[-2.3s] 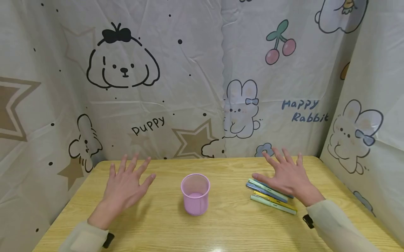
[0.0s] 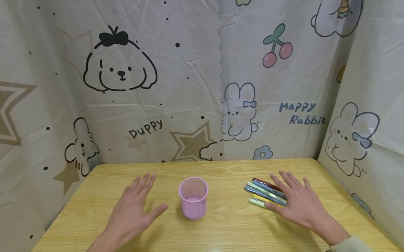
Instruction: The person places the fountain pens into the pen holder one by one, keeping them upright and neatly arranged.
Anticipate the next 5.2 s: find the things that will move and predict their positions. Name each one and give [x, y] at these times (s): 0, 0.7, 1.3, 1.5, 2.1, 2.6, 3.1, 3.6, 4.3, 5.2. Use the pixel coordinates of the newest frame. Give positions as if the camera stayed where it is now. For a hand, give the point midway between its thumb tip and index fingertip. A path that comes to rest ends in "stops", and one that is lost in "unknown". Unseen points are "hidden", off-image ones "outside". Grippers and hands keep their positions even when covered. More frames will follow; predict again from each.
light green fountain pen: [268, 206] [268, 206] [268, 206] [268, 206] [271, 209] [271, 211] [268, 215] stops
left hand: [163, 187] [179, 188] [185, 188] [186, 189] [189, 189] stops
right hand: [265, 187] [266, 201] [268, 207] [268, 208] [267, 207] [267, 210] [266, 213] [265, 213] [263, 215] [262, 214]

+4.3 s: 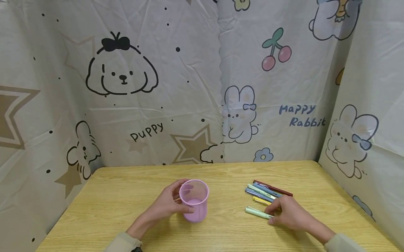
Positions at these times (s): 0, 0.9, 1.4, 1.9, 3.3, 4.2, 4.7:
light green fountain pen: [268, 217] [269, 217] [269, 217] [269, 217] [265, 215] [253, 206] [244, 199]
right hand: [264, 217] [262, 217] [262, 217] [262, 216] [259, 214] [249, 204] [240, 197]

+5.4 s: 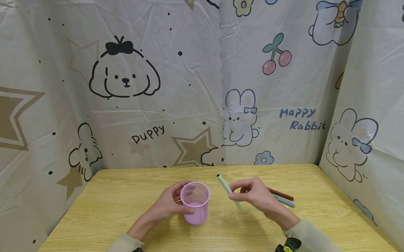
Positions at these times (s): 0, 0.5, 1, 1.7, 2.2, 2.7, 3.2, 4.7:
light green fountain pen: [230, 193] [223, 187] [215, 180] [202, 175] [196, 178] [195, 183] [193, 184] [190, 200]
right hand: [227, 191] [220, 187] [213, 180] [201, 175] [195, 178] [193, 182] [192, 183] [217, 187]

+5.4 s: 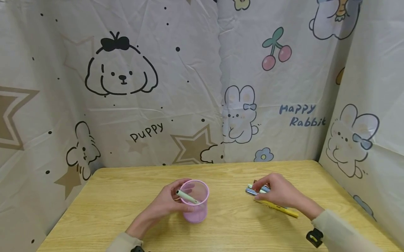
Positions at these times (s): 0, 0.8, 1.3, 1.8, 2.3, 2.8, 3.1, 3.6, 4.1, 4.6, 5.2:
right hand: [251, 192] [268, 204] [269, 206] [268, 208] [267, 210] stops

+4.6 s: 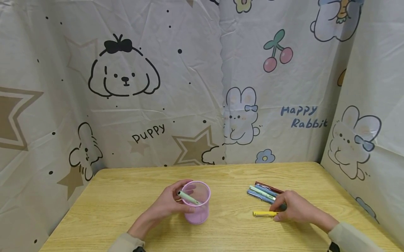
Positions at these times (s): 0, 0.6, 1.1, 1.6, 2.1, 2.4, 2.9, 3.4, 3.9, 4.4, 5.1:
yellow fountain pen: [277, 214] [277, 214] [276, 214] [273, 211] [268, 208] [265, 207] [257, 203] [251, 199] [244, 196] [237, 194] [226, 188]

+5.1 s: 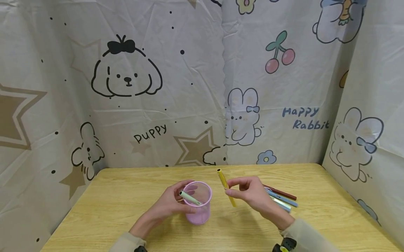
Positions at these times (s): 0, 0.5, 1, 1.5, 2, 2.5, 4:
yellow fountain pen: [227, 188] [220, 183] [210, 176] [204, 175] [200, 179] [199, 183] [193, 196]
right hand: [224, 187] [218, 182] [208, 176] [202, 175] [199, 178] [197, 181] [232, 191]

